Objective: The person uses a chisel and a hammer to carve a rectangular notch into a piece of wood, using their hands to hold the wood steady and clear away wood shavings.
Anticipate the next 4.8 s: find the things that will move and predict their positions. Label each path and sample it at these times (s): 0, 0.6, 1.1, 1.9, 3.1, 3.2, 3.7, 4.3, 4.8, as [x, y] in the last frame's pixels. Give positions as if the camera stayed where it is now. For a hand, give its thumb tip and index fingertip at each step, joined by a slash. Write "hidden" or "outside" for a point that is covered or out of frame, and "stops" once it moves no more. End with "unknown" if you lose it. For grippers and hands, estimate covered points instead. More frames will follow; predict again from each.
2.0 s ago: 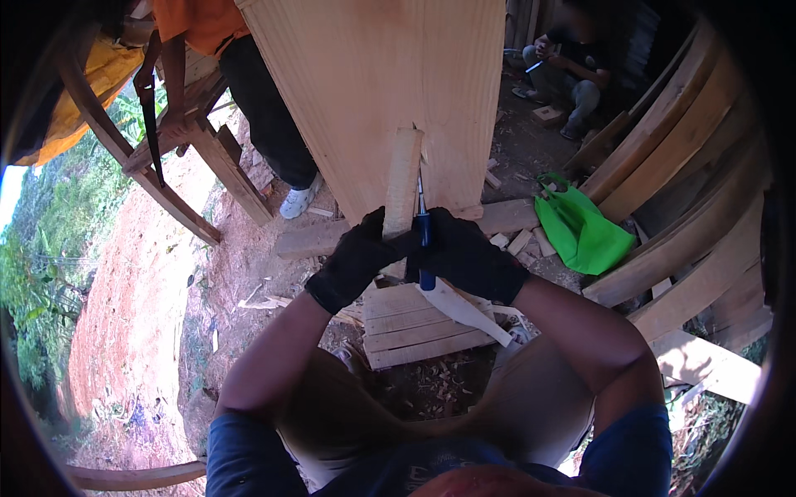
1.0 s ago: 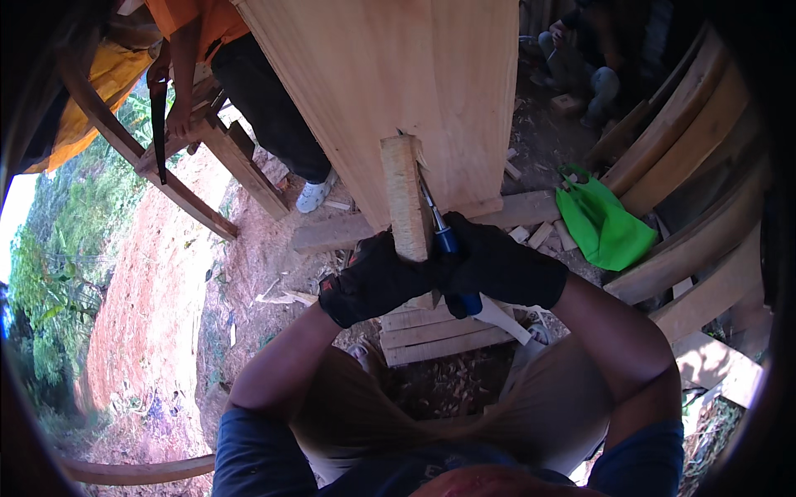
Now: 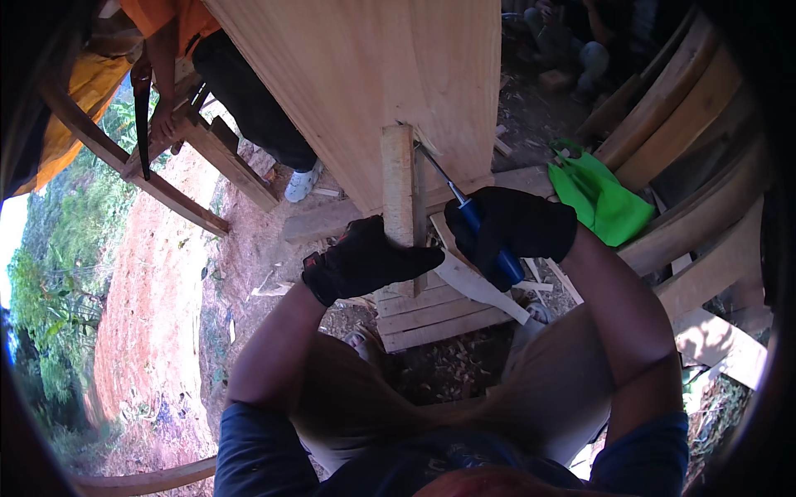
short rectangular wood block: [402, 201] [382, 242] [397, 197] [414, 208] [418, 220] [412, 216] [380, 198] [406, 192] [399, 194]
blue-handled chisel: [465, 205] [507, 197] [487, 143] [476, 147] [526, 123] [513, 131] [483, 141] [470, 163] [470, 155]
left hand: [438, 256]/[421, 241] [369, 290]/[361, 261] [403, 244]/[413, 225] [409, 242]/[427, 235] [400, 261]/[423, 249] [398, 259]/[422, 242] [388, 235]/[388, 198] [394, 242]/[391, 203] [392, 233]/[398, 198]
right hand: [474, 254]/[464, 242] [518, 219]/[516, 218] [450, 184]/[472, 144] [460, 167]/[469, 144] [493, 133]/[501, 133] [486, 140]/[490, 142] [462, 161]/[466, 158] [447, 188]/[445, 147] [465, 187]/[455, 169]

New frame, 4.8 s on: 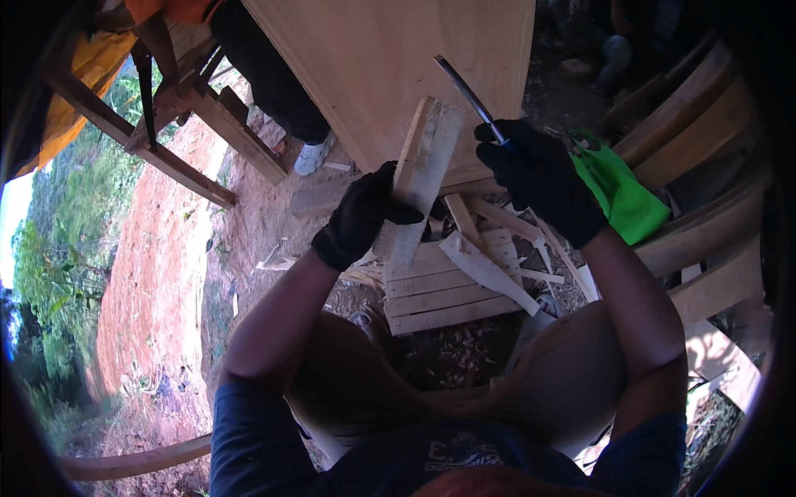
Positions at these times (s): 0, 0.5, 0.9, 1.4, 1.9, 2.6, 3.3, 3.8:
short rectangular wood block: [420, 174] [375, 138] [388, 149] [414, 161] [397, 156] [386, 147] [368, 153] [386, 169]
blue-handled chisel: [500, 138] [488, 149] [487, 142] [496, 131] [490, 143] [476, 162] [472, 183] [499, 155]
left hand: [410, 215]/[418, 177] [396, 176]/[373, 151] [401, 187]/[372, 146] [408, 182]/[409, 159] [385, 151]/[404, 152] [399, 167]/[386, 151] [393, 180]/[375, 134] [386, 171]/[377, 133]
right hand: [493, 172]/[483, 152] [493, 169]/[486, 151] [491, 164]/[487, 142] [498, 143]/[490, 134] [486, 152]/[481, 150] [479, 184]/[472, 162] [482, 196]/[475, 187] [475, 178]/[471, 162]

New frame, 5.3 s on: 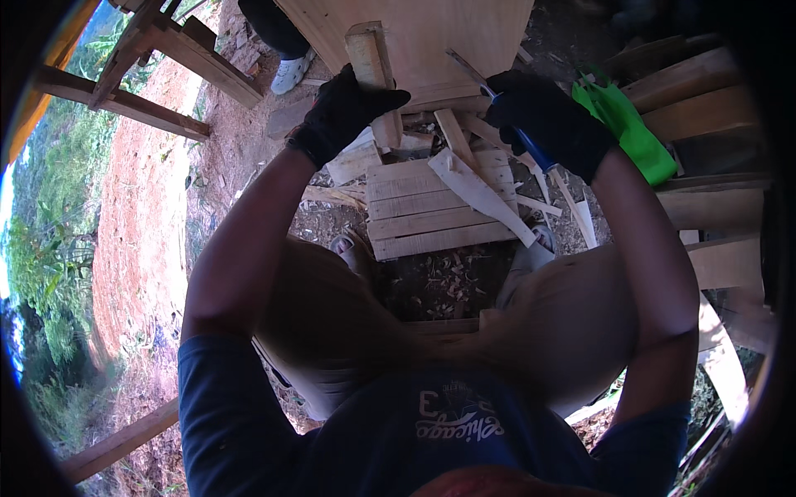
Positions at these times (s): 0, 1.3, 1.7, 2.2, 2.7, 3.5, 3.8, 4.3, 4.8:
short rectangular wood block: [374, 84] [428, 188] [433, 180] [429, 174] stops
blue-handled chisel: [500, 104] [478, 147] [487, 160] [478, 168] [459, 152] [449, 145] [449, 144] [448, 140] [441, 136]
left hand: [404, 103]/[377, 80] [428, 208]/[436, 176] [439, 200]/[438, 170] [435, 194]/[425, 167] [441, 194]/[427, 165] [440, 191]/[428, 165] [439, 192]/[428, 167] [438, 191]/[427, 165] [420, 156]/[425, 124]
right hand: [484, 113]/[476, 94] [491, 157]/[484, 138] [509, 170]/[495, 147] [487, 163]/[487, 146] [470, 153]/[469, 129] [451, 140]/[461, 126] [455, 138]/[459, 128] [453, 137]/[451, 123] [432, 134]/[440, 114]

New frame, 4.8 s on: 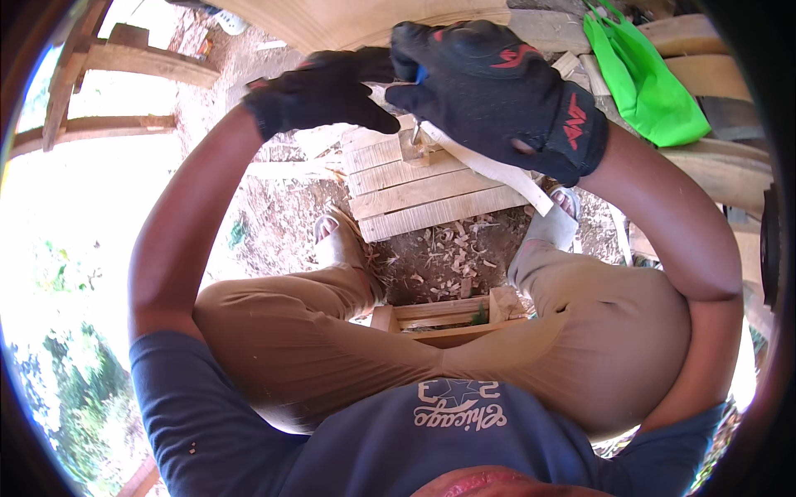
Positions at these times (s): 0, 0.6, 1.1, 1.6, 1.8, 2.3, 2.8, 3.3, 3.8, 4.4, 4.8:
short rectangular wood block: [415, 148] [415, 148] [415, 148] [415, 148] [415, 148] [415, 148] [415, 148] [414, 126] [416, 130] [418, 137] [423, 143]
blue-handled chisel: [419, 99] [444, 67] [395, 82] [392, 75] [394, 74] [376, 76] [365, 74] [368, 65] [365, 62] [378, 65] [378, 75]
left hand: [395, 127]/[400, 78] [407, 147]/[417, 91] [375, 131]/[388, 69] [423, 116]/[426, 56] [428, 119]/[433, 80] [436, 63]/[423, 80] [423, 56]/[414, 82] [422, 46]/[419, 73] [416, 39]/[419, 73] [423, 48]/[429, 65] [441, 70]/[431, 84]
right hand: [404, 98]/[415, 66] [424, 79]/[436, 53] [379, 91]/[386, 50] [372, 91]/[378, 63] [385, 94]/[380, 52] [539, 202]/[549, 170] [497, 172]/[504, 120] [410, 156]/[410, 113] [410, 157]/[415, 119] [407, 158]/[407, 117] [407, 165]/[413, 128]

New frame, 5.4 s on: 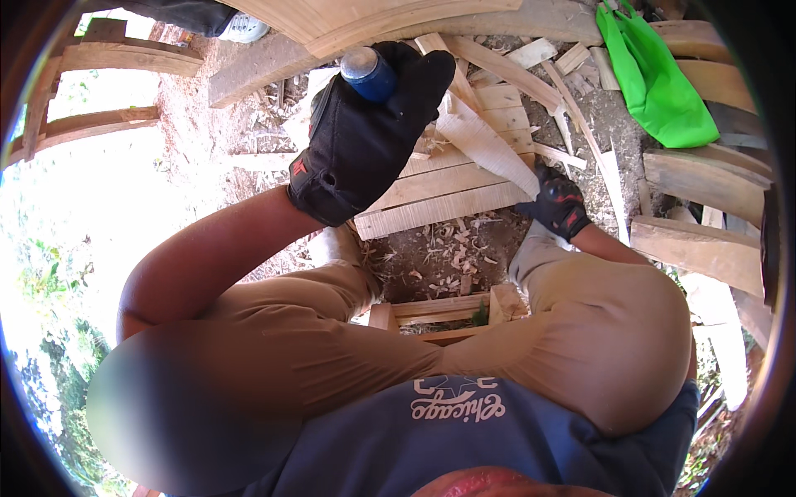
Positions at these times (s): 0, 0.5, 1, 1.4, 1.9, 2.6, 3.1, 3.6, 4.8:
blue-handled chisel: [372, 80] [405, 78] [389, 66] [387, 83] [397, 77] [393, 84] [398, 75] [391, 78] [326, 37]
paddle-shaped wooden mallet: [489, 147] [548, 101] outside [487, 48] [639, 10] [529, 9] hidden hidden outside
left hand: [442, 73]/[428, 86] [462, 71]/[451, 83] [442, 62]/[433, 83] [453, 69]/[451, 72] [451, 74]/[439, 88] [453, 73]/[437, 99] [449, 77]/[435, 88] [442, 76]/[427, 90] [372, 17]/[370, 47]
right hand: [523, 205]/[542, 159] [621, 189]/[610, 176] [639, 188]/[638, 199] [661, 207]/[656, 204] [735, 217]/[695, 243] [703, 214]/[677, 228] unknown

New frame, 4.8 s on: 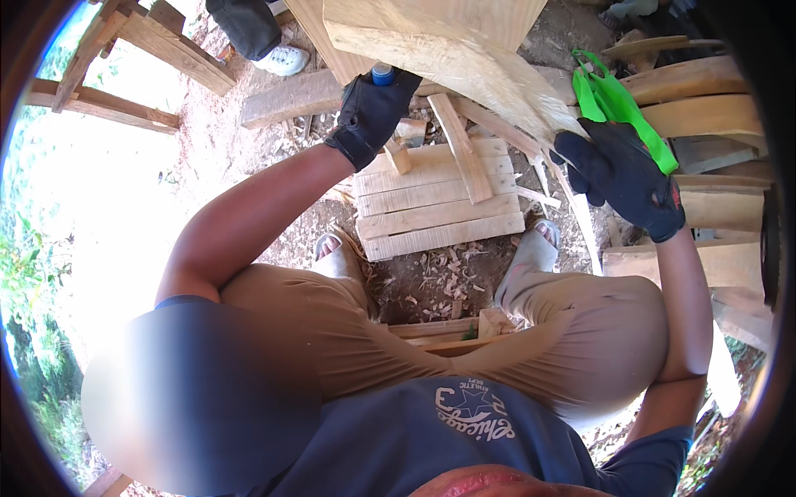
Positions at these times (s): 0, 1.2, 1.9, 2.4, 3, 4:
blue-handled chisel: [382, 80] hidden [386, 71] [397, 75] stops
paddle-shaped wooden mallet: [463, 62] [460, 83] [637, 27] [587, 34] [512, 41] [692, 34]
left hand: [417, 71]/[410, 93] [433, 77]/[427, 70] [418, 68]/[409, 86] [426, 78]/[415, 91] [425, 74]/[414, 85] [420, 77]/[409, 92]
right hand: [565, 140]/[570, 162] [569, 170]/[573, 163] [588, 119]/[575, 137] [566, 160]/[578, 184] [557, 158]/[569, 191] [598, 92]/[603, 78]

